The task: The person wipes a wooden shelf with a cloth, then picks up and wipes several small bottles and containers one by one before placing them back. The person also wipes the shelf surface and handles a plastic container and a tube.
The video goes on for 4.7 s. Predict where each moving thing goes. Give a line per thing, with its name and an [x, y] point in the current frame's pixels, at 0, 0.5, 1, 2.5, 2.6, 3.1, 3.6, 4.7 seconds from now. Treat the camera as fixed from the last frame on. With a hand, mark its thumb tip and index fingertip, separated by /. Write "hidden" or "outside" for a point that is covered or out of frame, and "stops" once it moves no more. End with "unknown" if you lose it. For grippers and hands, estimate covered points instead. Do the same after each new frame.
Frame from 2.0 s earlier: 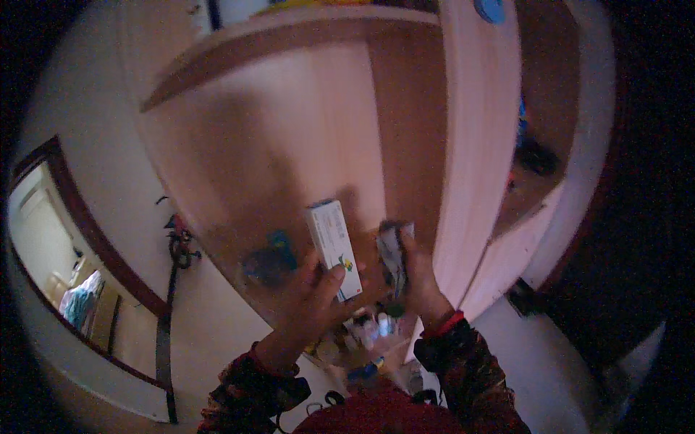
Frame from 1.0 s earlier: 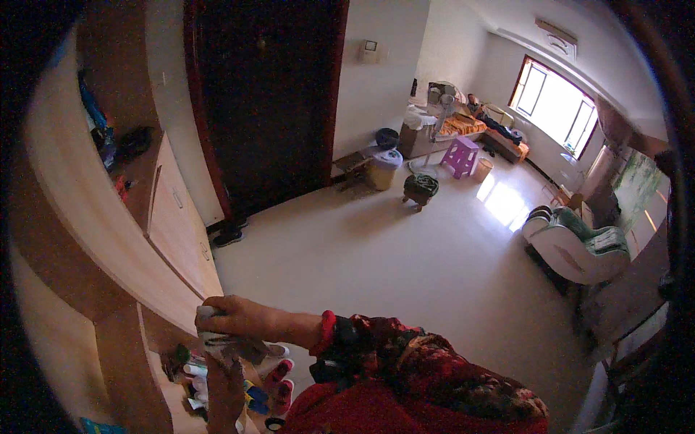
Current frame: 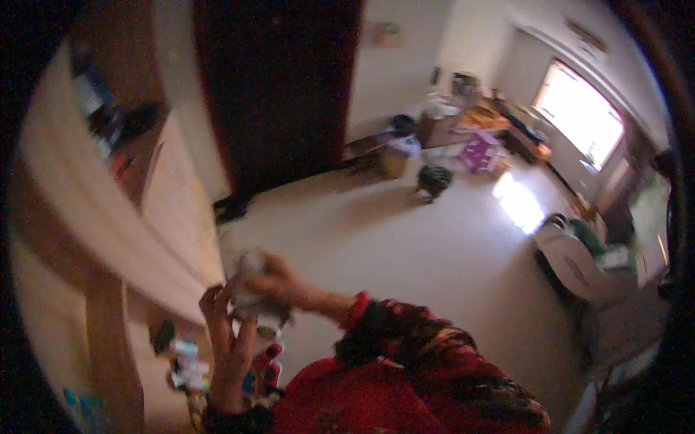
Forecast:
small white carton: [261, 323] [220, 309] [206, 307] [150, 373] [146, 370] [163, 344] [154, 353] [104, 403]
grey wiping cloth: [254, 289] [274, 326] [252, 312] [189, 361] [183, 362] [200, 331] [193, 334] [211, 347]
left hand: [245, 315]/[223, 283] [197, 291]/[203, 275] [194, 305]/[177, 281] [119, 379]/[119, 363] [122, 374]/[122, 359] [134, 347]/[130, 334] [135, 363]/[118, 350] [118, 402]/[90, 412]
right hand: [242, 283]/[242, 265] [243, 303]/[240, 316] [237, 315]/[230, 293] [175, 363]/[169, 354] [170, 370]/[166, 355] [182, 345]/[171, 324] [181, 353]/[178, 327] [195, 354]/[193, 345]

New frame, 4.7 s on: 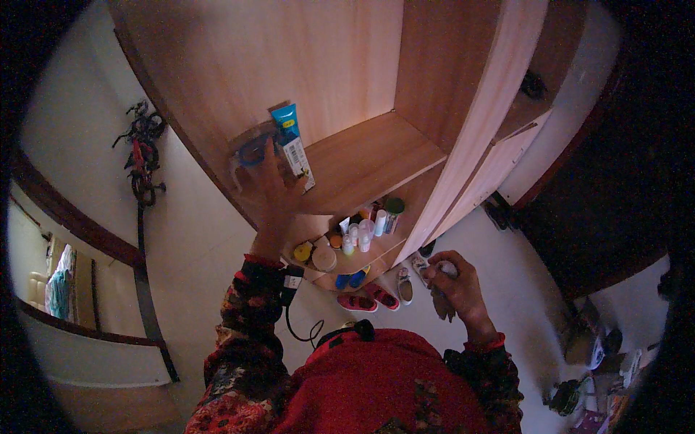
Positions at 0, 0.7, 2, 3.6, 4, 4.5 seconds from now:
small white carton: [298, 163] [291, 158] [299, 153] [310, 184] stops
grey wiping cloth: [442, 286] [440, 291] [437, 294] [436, 313] [443, 310] [438, 321]
left hand: [309, 180]/[273, 145] [302, 182]/[288, 171] [295, 166]/[283, 164] unknown
right hand: [430, 272]/[432, 264] [429, 275]/[431, 269] [424, 280]/[425, 273] [429, 303]/[427, 293] [439, 299]/[434, 292] [439, 292]/[435, 287]

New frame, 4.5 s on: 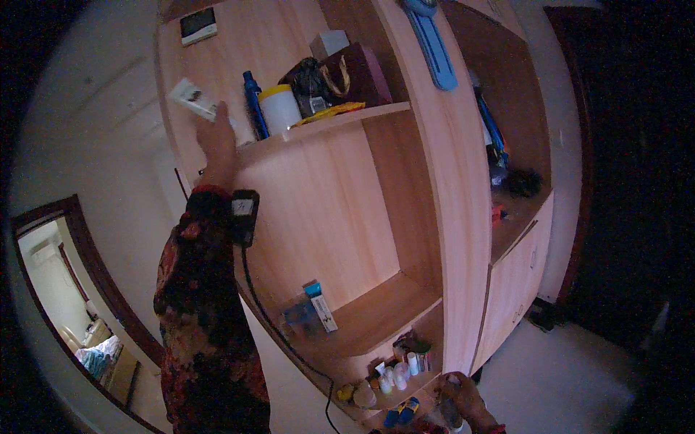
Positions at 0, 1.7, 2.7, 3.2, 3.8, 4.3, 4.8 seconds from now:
grey wiping cloth: [448, 407] [404, 406] outside [374, 403] [411, 391] [456, 371] [464, 394]
white tube with camel picture: [199, 103] [373, 389] [309, 405] [411, 395] [448, 414] [444, 401] [441, 388]
left hand: [225, 107]/[222, 113] [384, 416]/[365, 395] [336, 431]/[332, 414] [412, 416]/[409, 393] outside/[438, 417] [446, 409]/[445, 401] [429, 408]/[436, 392]
right hand: [443, 381]/[444, 380] [390, 396]/[386, 391] [371, 395]/[367, 396] [386, 412]/[381, 407] [422, 383]/[417, 377] [456, 402]/[456, 371] [454, 351]/[457, 357]

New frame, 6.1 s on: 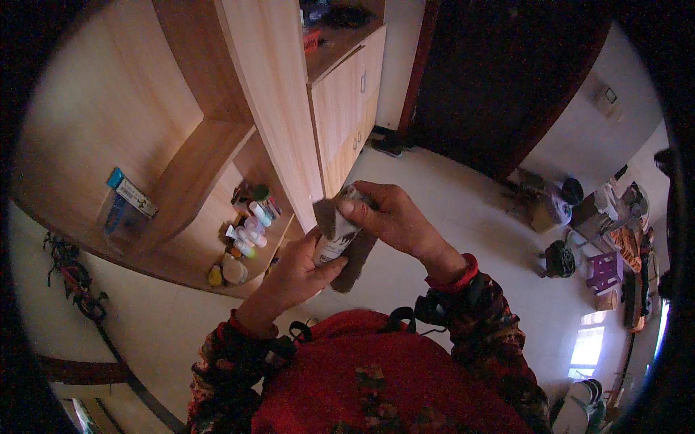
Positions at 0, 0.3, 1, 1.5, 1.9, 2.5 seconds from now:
grey wiping cloth: [347, 241] [335, 206] [309, 185] [298, 216] [329, 199] [329, 250]
white tube with camel picture: [339, 234] [327, 238] [329, 211] [326, 174] [310, 186] [287, 199]
left hand: [343, 254]/[340, 229] [338, 252]/[334, 227] [337, 229]/[335, 232] [333, 232]/[335, 251] [298, 200]/[295, 194] [280, 190]/[284, 180]
right hand: [341, 207]/[341, 207] [351, 190]/[337, 200] [332, 171]/[316, 169] [316, 195]/[305, 196] [321, 207]/[326, 175] [315, 253]/[312, 221]

